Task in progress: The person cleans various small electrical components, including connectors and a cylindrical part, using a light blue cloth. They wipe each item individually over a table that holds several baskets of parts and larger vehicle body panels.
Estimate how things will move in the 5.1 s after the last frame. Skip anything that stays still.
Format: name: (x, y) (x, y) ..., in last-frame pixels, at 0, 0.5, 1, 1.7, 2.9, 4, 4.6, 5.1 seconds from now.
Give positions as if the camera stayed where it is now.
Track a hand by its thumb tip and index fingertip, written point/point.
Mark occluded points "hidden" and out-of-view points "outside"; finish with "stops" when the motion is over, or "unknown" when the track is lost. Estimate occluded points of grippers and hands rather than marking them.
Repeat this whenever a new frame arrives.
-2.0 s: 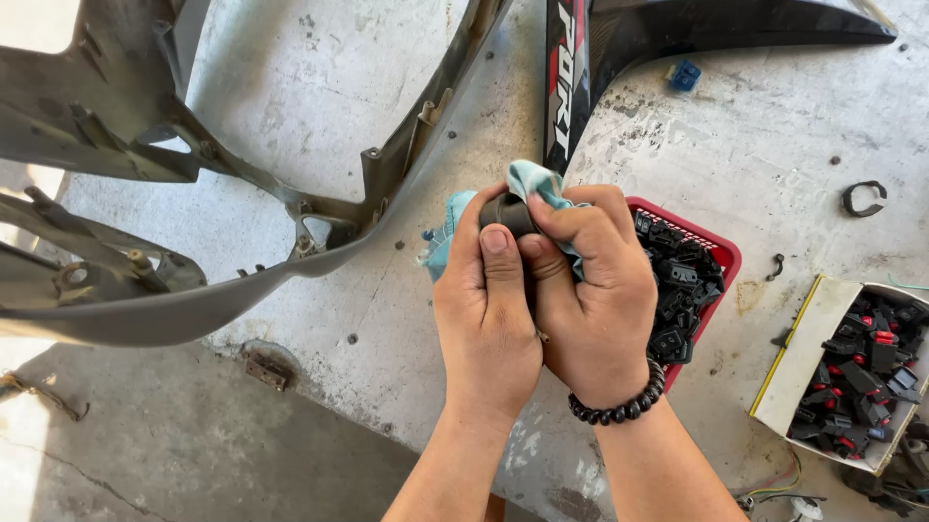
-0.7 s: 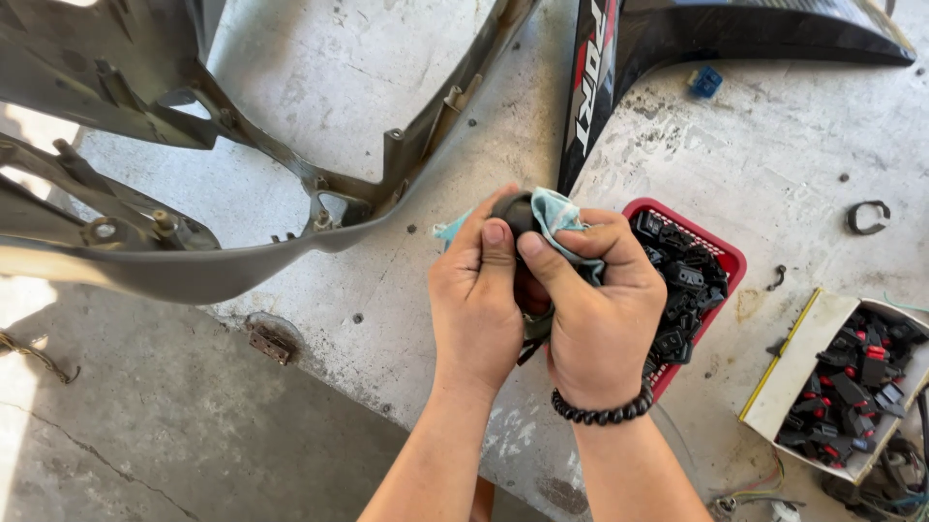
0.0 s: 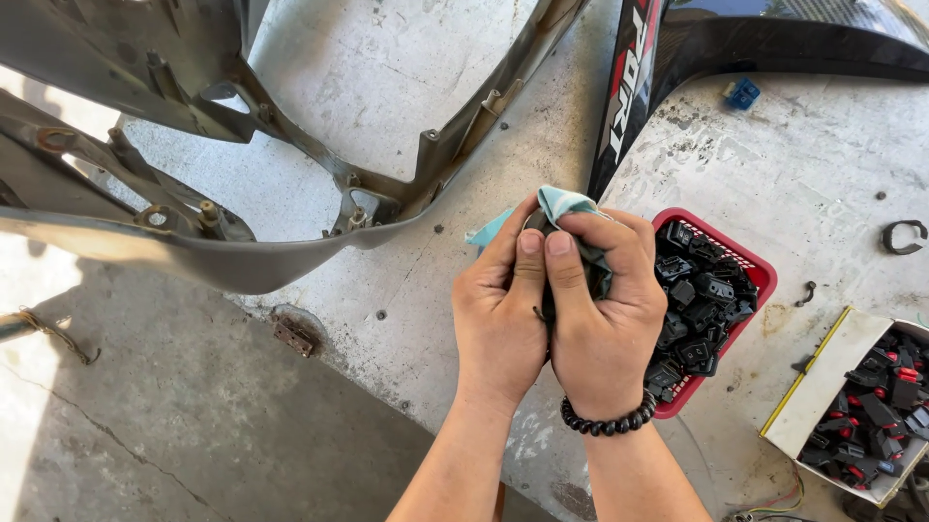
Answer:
light blue cloth: (559, 212) (500, 217) (523, 206) (728, 364) outside outside outside outside
black cylindrical bulb socket with brass end and wires: (539, 228) (496, 225) (526, 216) (816, 384) outside outside outside outside
left hand: (540, 243)/(541, 200) (499, 235)/(501, 200) (517, 230)/(521, 188) (823, 406)/(823, 353) outside outside outside outside
right hand: (549, 244)/(561, 226) (511, 223)/(506, 226) (538, 234)/(538, 216) (836, 405)/(815, 382) outside outside outside outside

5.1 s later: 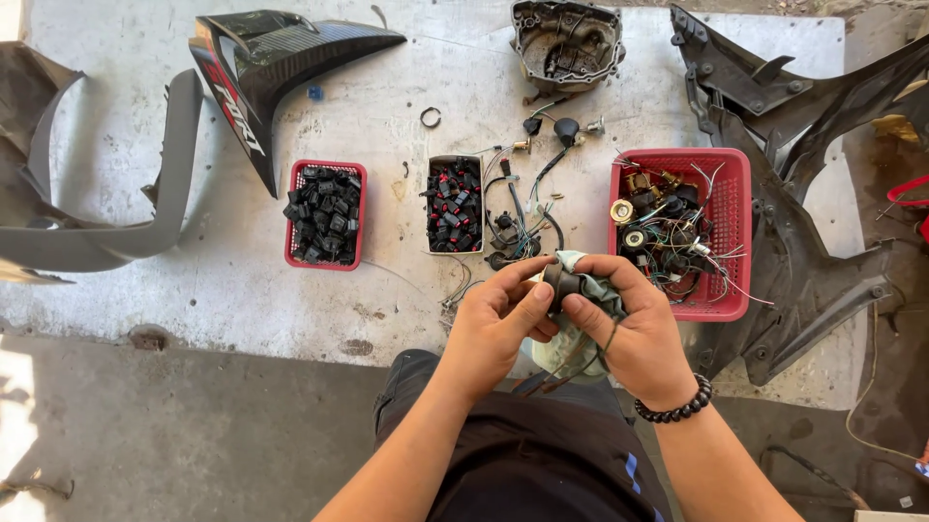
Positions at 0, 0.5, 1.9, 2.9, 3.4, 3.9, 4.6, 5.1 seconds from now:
light blue cloth: (581, 325) (589, 334) (560, 297) (544, 290) (532, 291) (544, 303) (604, 337) (588, 348)
black cylindrical bulb socket with brass end and wires: (560, 284) (561, 305) (543, 316) (542, 315) (542, 329) (536, 330) (557, 300) (548, 306)
left hand: (544, 287)/(549, 263) (555, 308)/(553, 284) (542, 339)/(534, 291) (531, 306)/(544, 302) (528, 297)/(538, 319) (525, 293)/(541, 317) (580, 339)/(557, 266) (577, 353)/(543, 279)
right hand: (565, 301)/(570, 273) (562, 328)/(566, 297) (536, 347)/(547, 315) (539, 332)/(544, 308) (547, 339)/(547, 323) (545, 354)/(540, 342) (580, 328)/(585, 283) (571, 321)/(578, 278)

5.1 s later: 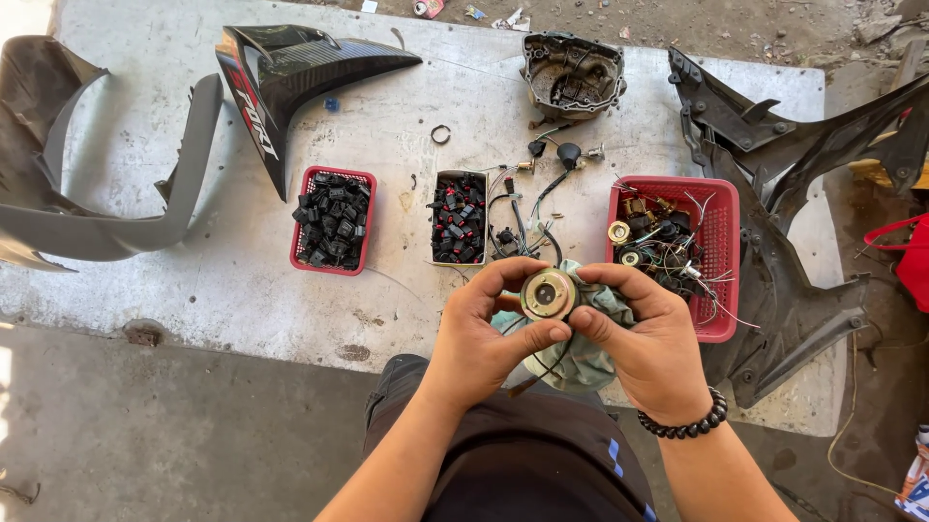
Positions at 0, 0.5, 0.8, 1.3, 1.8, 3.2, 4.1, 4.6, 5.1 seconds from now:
light blue cloth: (584, 336) (575, 348) (584, 336) (566, 337) (563, 330) (507, 333) (664, 334) (674, 315) (562, 283)
black cylindrical bulb socket with brass end and wires: (549, 294) (559, 293) (553, 292) (537, 299) (522, 292) (489, 267) (702, 266) hidden hidden
left hand: (574, 335)/(545, 270) (575, 323)/(553, 269) (558, 306)/(550, 283) (525, 280)/(548, 286) (536, 295)/(536, 270) (496, 278)/(499, 245) (691, 276)/(666, 236) (663, 274)/(654, 252) (560, 253)/(557, 241)
right hand: (569, 310)/(576, 272) (577, 285)/(569, 267) (592, 287)/(578, 269) (527, 329)/(534, 307) (528, 322)/(531, 295) (526, 274)/(513, 291) (728, 271)/(702, 276) (710, 270)/(694, 268) (587, 253)/(582, 252)

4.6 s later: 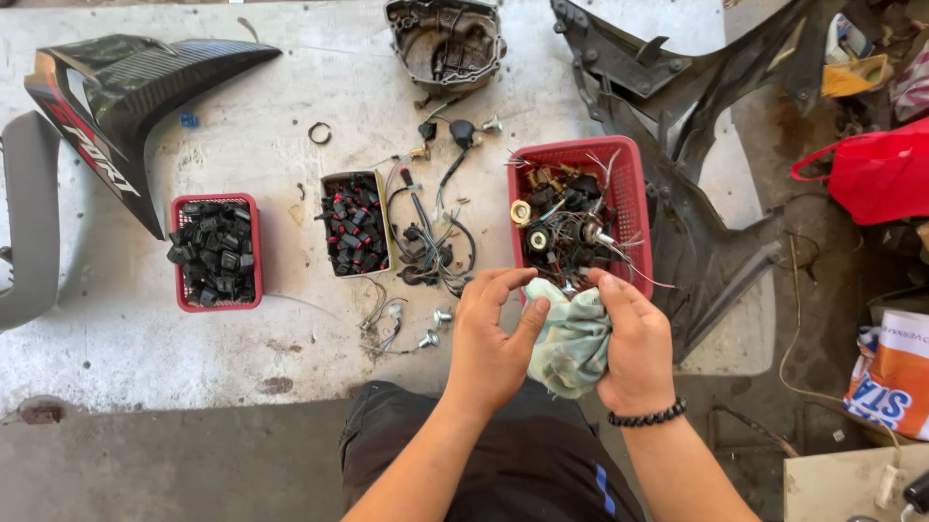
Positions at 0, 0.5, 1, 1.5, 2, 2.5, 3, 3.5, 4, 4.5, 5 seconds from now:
light blue cloth: (569, 338) (464, 298) (438, 284) (433, 289) (445, 297) (466, 334) (472, 338) (491, 268) (483, 282) (483, 278) (469, 306)
black sleeved cable with connectors: (466, 249) (466, 249) (466, 249) (407, 220) (413, 255) (461, 259) (444, 326) (444, 261) (459, 255) (448, 259) (439, 328)
left hand: (547, 299)/(538, 272) (453, 270)/(450, 253) (430, 240)/(424, 229) (418, 230)/(424, 234) (433, 271)/(435, 280) (442, 269)/(442, 275) (444, 246)/(454, 252) (457, 258)/(468, 271) (455, 256)/(466, 265) (446, 249)/(468, 252) (471, 283)/(460, 295)
right hand: (606, 277)/(594, 271) (490, 257)/(488, 253) (435, 236)/(438, 230) (435, 246)/(427, 254) (458, 249)/(444, 255) (460, 295)/(446, 286) (486, 277)/(480, 290) (524, 220)/(508, 204) (493, 257)/(492, 239) (522, 233)/(503, 237) (484, 255)/(472, 281)

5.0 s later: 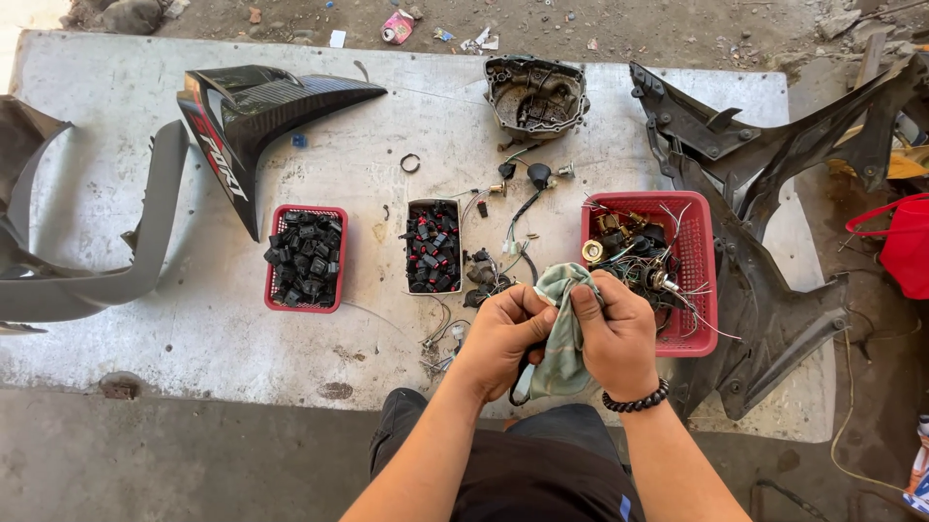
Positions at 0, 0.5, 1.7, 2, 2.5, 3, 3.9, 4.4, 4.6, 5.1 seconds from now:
light blue cloth: (562, 331) (551, 334) (543, 321) (535, 329) (534, 318) (530, 310) (546, 304) (520, 320) stops
black sleeved cable with connectors: (534, 348) (541, 314) (517, 293) (520, 298) (514, 296) (512, 285) (506, 292) (495, 279) stops
left hand: (557, 312)/(544, 323) (551, 313)/(544, 311) (503, 299)/(521, 312) (528, 311)/(533, 335) (523, 313)/(528, 332) (514, 308)/(522, 330) (518, 312)/(516, 323) (494, 296)/(499, 323) (499, 307)/(498, 316) (491, 314)/(498, 303)
right hand: (581, 283)/(564, 307) (580, 274)/(561, 286) (571, 274)/(554, 291) (546, 265)/(527, 303) (535, 274)/(522, 296) (536, 265)/(521, 282) (556, 246)/(549, 273) (513, 289)/(512, 288) (513, 288)/(513, 289) (500, 292)/(507, 293)

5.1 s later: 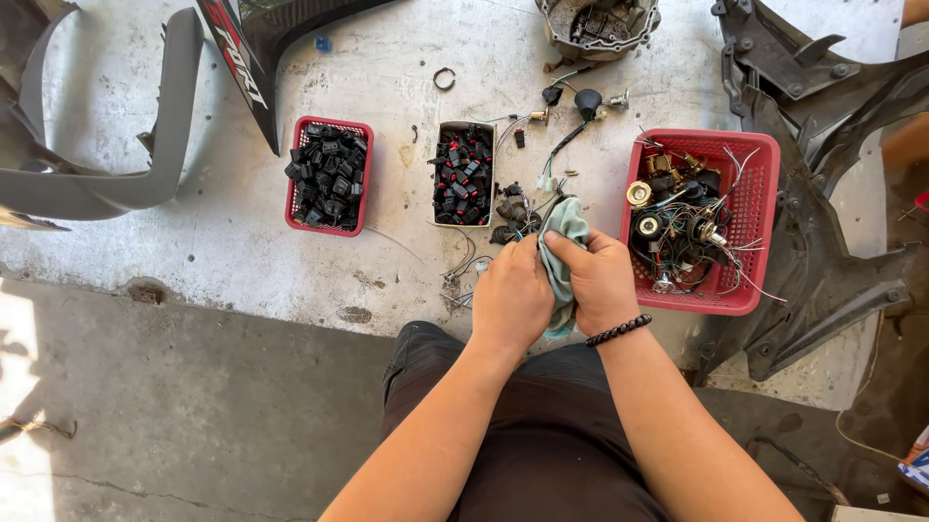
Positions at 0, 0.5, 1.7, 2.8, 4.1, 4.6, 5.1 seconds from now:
light blue cloth: (563, 264) (554, 249) (549, 247) (560, 276) (570, 265) (587, 254) (577, 273)
black sleeved cable with connectors: (544, 225) (560, 239) (550, 235) (557, 222) (567, 203) (588, 228) (582, 208)
left hand: (537, 259)/(543, 247) (554, 267)/(553, 268) (548, 262)/(550, 269) (541, 250)/(549, 262) (550, 246)/(553, 264) (565, 254)/(568, 277) (564, 250)/(562, 269)
right hand: (548, 235)/(555, 236) (582, 219)/(582, 228) (563, 229)/(568, 232) (550, 242)/(555, 250) (557, 237)/(564, 241) (615, 209)/(616, 212) (569, 235)/(576, 246)

